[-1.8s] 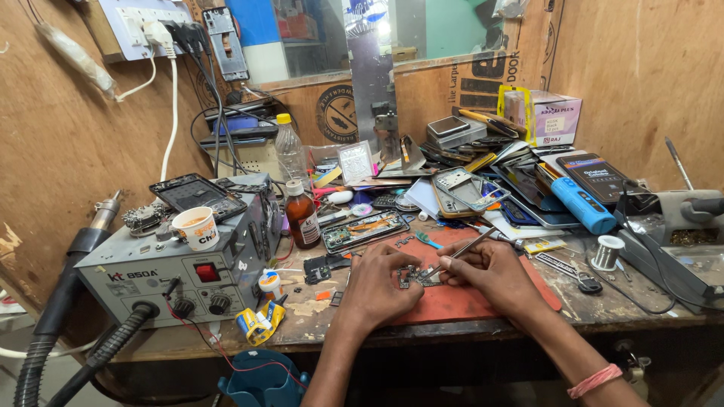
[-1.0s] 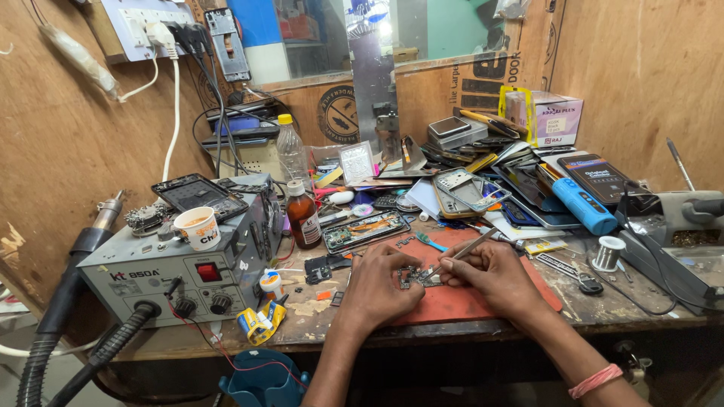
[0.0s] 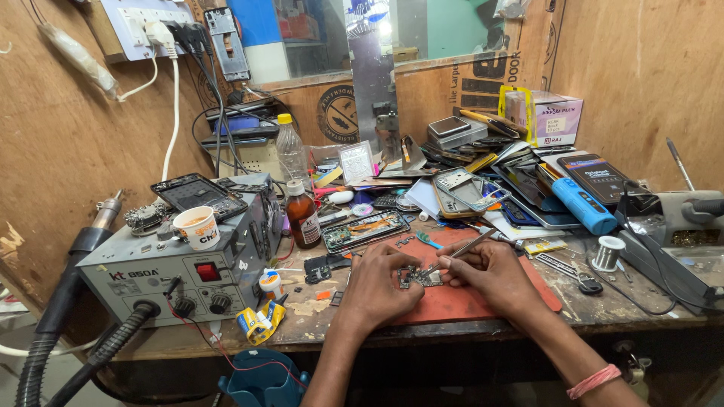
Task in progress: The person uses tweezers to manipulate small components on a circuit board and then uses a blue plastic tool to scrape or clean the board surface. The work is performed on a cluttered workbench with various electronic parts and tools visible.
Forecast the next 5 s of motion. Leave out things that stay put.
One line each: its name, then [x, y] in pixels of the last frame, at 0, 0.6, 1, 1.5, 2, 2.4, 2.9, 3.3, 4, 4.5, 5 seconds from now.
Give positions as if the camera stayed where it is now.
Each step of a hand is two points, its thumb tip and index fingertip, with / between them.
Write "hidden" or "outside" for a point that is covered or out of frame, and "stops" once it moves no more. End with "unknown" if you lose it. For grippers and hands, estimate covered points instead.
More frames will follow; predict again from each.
right hand: [447, 262]/[439, 260] [447, 263]/[439, 259] [448, 262]/[441, 262] [451, 260]/[447, 255] [456, 258]/[453, 256] [454, 259]/[449, 255] [453, 260]/[450, 254] [452, 259]/[450, 255] [458, 253]/[454, 251] [452, 258]/[449, 254] [452, 258]/[449, 255]

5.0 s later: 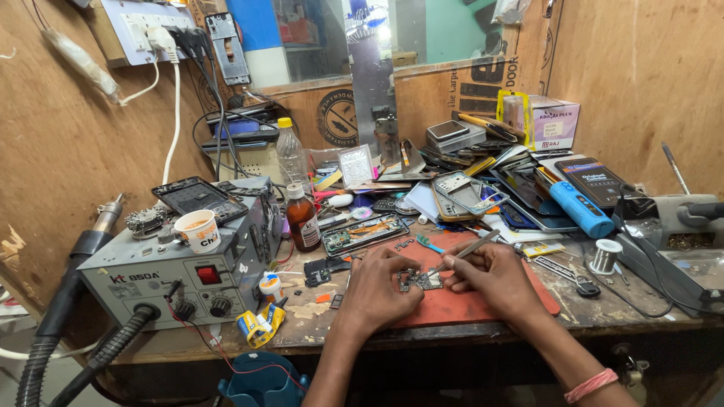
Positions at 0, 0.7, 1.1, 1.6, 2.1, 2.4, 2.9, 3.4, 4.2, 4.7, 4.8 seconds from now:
left hand: [413, 291]/[415, 269] [467, 322]/[469, 304] [478, 325]/[468, 291] [442, 309]/[421, 269] [416, 290]/[405, 243] [416, 288]/[404, 243] [415, 290]/[405, 251] [414, 285]/[408, 253] [414, 287]/[411, 261] stops
right hand: [450, 261]/[447, 257] [453, 257]/[449, 257] [451, 255]/[446, 255] [447, 256]/[444, 256] [442, 264]/[435, 269] [443, 263]/[442, 269] [453, 257]/[451, 260] [447, 258]/[445, 268] stops

